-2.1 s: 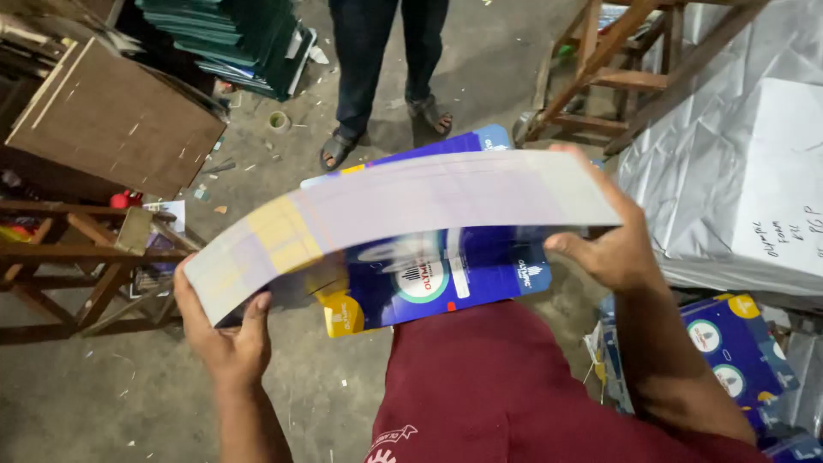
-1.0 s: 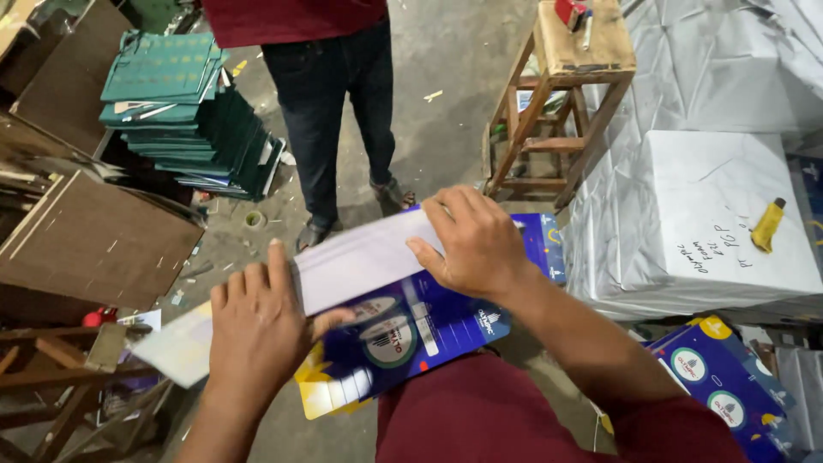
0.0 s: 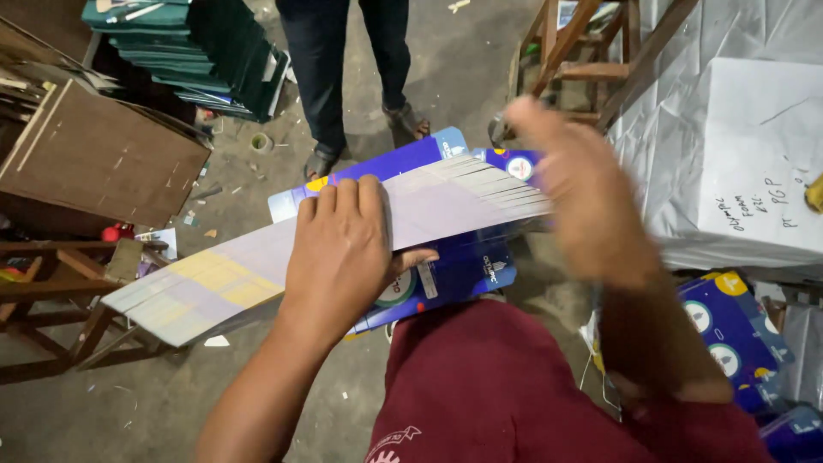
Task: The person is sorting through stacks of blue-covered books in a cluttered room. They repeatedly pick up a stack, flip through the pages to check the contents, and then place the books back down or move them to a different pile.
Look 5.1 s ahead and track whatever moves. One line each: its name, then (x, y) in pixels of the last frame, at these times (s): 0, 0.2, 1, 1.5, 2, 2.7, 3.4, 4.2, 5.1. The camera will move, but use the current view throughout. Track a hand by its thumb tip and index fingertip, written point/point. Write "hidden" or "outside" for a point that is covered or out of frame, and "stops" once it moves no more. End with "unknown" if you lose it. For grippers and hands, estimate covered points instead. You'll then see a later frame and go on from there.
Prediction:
stack of blue printed cardboard sheets: (341, 255) (344, 255) (353, 263) (357, 266) (365, 263) stops
left hand: (435, 260)/(367, 198) (436, 265)/(363, 202) (434, 268)/(359, 203) (433, 271)/(355, 206) (431, 272)/(357, 214) (430, 272)/(360, 204) (432, 274)/(362, 203) (434, 270)/(364, 197) (429, 272)/(364, 196)
right hand: (503, 182)/(502, 122) (565, 118)/(496, 127) (590, 283)/(585, 201) (577, 302)/(579, 213) (568, 310)/(580, 215) (554, 312)/(578, 218) (547, 301)/(575, 216) (558, 292)/(584, 234) (531, 315)/(572, 224)

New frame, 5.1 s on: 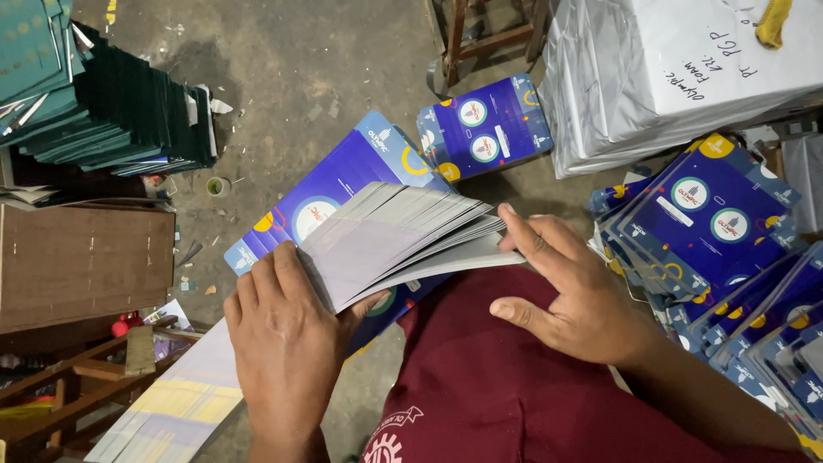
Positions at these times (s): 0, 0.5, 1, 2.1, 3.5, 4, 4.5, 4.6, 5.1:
right hand: (492, 312)/(503, 205) (501, 281)/(502, 213) (489, 304)/(497, 200) (483, 297)/(489, 192) (484, 305)/(492, 198) (483, 313)/(496, 204) (492, 293)/(498, 214) (481, 297)/(489, 187) (482, 321)/(495, 209)

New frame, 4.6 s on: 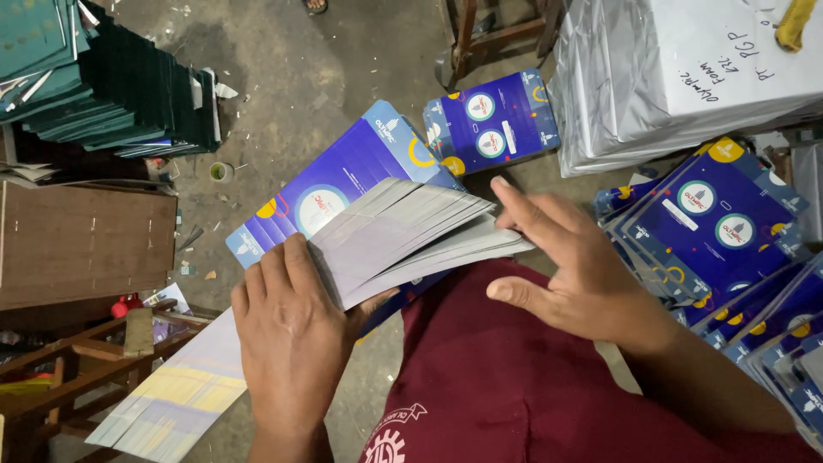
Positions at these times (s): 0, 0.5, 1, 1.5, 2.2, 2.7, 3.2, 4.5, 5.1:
right hand: (488, 291)/(499, 179) (489, 316)/(504, 202) (499, 303)/(510, 217) (485, 306)/(497, 190) (483, 317)/(497, 201) (481, 308)/(490, 191) (480, 321)/(494, 202) (478, 317)/(487, 199) (475, 306)/(484, 194)

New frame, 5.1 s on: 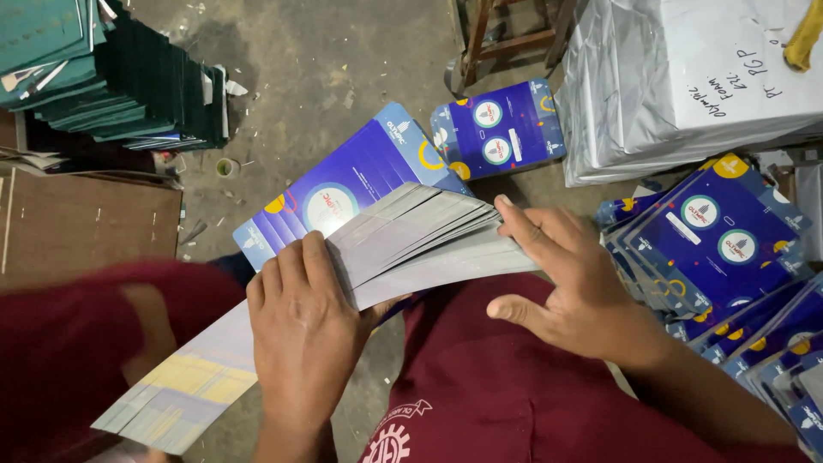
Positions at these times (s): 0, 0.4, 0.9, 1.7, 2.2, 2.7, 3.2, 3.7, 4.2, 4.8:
left hand: (406, 300)/(311, 238) (398, 299)/(308, 232) (404, 302)/(309, 237) (399, 299)/(310, 234) (402, 300)/(313, 238) (395, 302)/(311, 238) (400, 297)/(309, 236) (393, 304)/(311, 238) (396, 299)/(305, 236) (390, 307)/(310, 234)
right hand: (485, 311)/(500, 199) (485, 324)/(505, 203) (499, 295)/(504, 190) (490, 319)/(501, 203) (489, 315)/(494, 197) (489, 325)/(499, 207) (497, 319)/(503, 214) (485, 317)/(491, 200) (492, 320)/(497, 211) (477, 330)/(488, 201)

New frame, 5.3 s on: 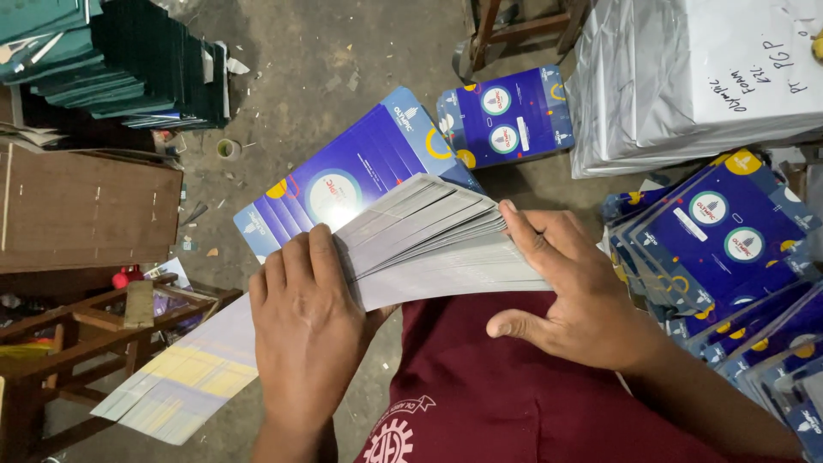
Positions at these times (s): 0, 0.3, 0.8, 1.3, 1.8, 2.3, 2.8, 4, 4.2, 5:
right hand: (487, 334)/(506, 203) (497, 317)/(508, 217) (481, 332)/(501, 201) (498, 320)/(509, 214) (477, 332)/(498, 199) (480, 337)/(499, 202) (484, 331)/(492, 195) (479, 347)/(490, 199) stops

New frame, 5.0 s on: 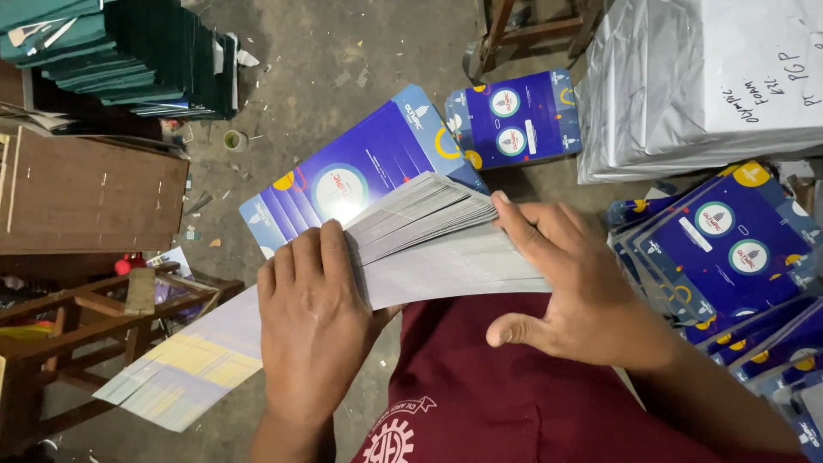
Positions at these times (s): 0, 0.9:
right hand: (485, 343)/(497, 197) (493, 342)/(504, 212)

